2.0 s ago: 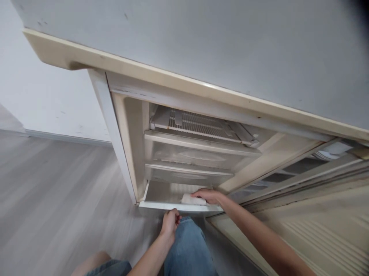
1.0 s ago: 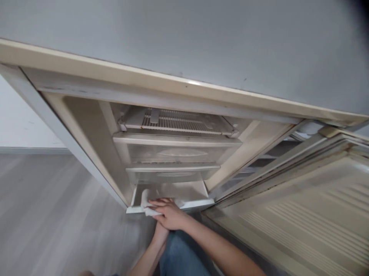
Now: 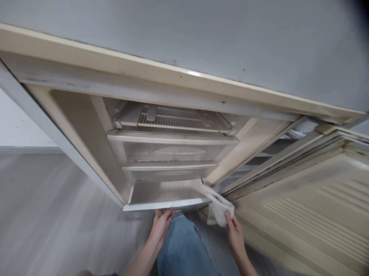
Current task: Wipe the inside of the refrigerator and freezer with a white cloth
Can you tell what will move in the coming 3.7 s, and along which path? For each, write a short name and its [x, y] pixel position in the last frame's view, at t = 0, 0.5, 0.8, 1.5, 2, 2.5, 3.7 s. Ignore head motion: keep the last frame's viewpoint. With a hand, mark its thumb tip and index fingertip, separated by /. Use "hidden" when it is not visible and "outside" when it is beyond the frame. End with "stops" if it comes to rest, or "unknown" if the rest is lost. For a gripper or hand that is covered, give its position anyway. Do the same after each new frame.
white cloth: [219, 208] [215, 211] [211, 208] [193, 203] [183, 200] [207, 200] [138, 207]
translucent freezer drawer: [168, 197] [169, 192] [168, 189] [154, 193] stops
left hand: [170, 208]/[166, 206] [172, 193]/[169, 194] [173, 188]/[171, 187] [186, 210]/[185, 201] [177, 190]/[176, 190] [189, 195]/[188, 181] [119, 195]/[121, 177]
right hand: [224, 212]/[220, 207] [230, 205]/[224, 202] [226, 201]/[220, 197] [205, 195]/[202, 187] [205, 197]/[201, 188] [212, 179]/[222, 190] [148, 210]/[147, 200]

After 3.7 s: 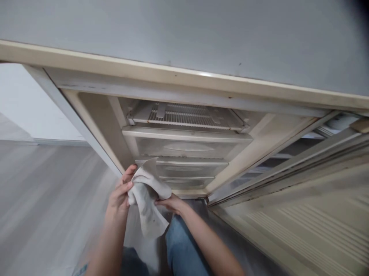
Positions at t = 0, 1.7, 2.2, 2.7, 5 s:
white cloth: [148, 196] [146, 189] [157, 187] [167, 175] hidden
left hand: [133, 183]/[134, 168] [124, 173]/[128, 170] [130, 171]/[129, 168] [165, 177]/[168, 178] [91, 176]/[93, 170]
right hand: [158, 201]/[157, 191] [184, 182]/[183, 176] [193, 170]/[193, 173] [178, 177]/[169, 175] unknown

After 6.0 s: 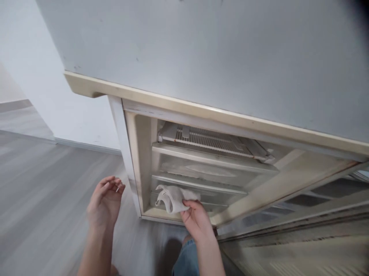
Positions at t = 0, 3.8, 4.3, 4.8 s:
white cloth: [174, 199] [289, 170] [240, 226] [267, 204]
left hand: [108, 184]/[111, 179] [119, 181]/[123, 175] [133, 176]/[128, 180] [135, 177]/[128, 178]
right hand: [183, 202]/[188, 199] [275, 177]/[275, 163] [258, 216]/[256, 219] unknown

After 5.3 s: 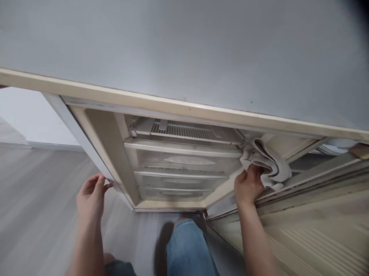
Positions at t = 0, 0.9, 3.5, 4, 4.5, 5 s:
white cloth: [266, 163] [217, 199] outside outside outside hidden
cream ribbed freezer door: [306, 234] [306, 234] [306, 234] [308, 242] [310, 241] [308, 251]
left hand: [104, 175]/[101, 176] [109, 176]/[103, 175] [315, 223]/[330, 214] outside outside outside
right hand: [244, 172]/[248, 161] [213, 208]/[211, 199] outside unknown

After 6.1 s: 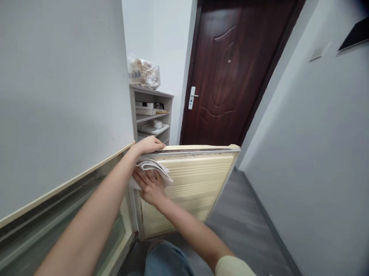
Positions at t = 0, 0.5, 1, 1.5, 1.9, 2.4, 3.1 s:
white cloth: [152, 170] [232, 168] [151, 179] [206, 176] [208, 176] [167, 181] [187, 177]
cream ribbed freezer door: [184, 189] [181, 189] [183, 186] [182, 185] [183, 183] [188, 182] [189, 183]
right hand: [140, 187]/[134, 173] [221, 169]/[235, 165] [138, 192]/[142, 176] [195, 182]/[202, 173] [197, 179]/[209, 174] [161, 192]/[164, 181] [176, 185]/[186, 176]

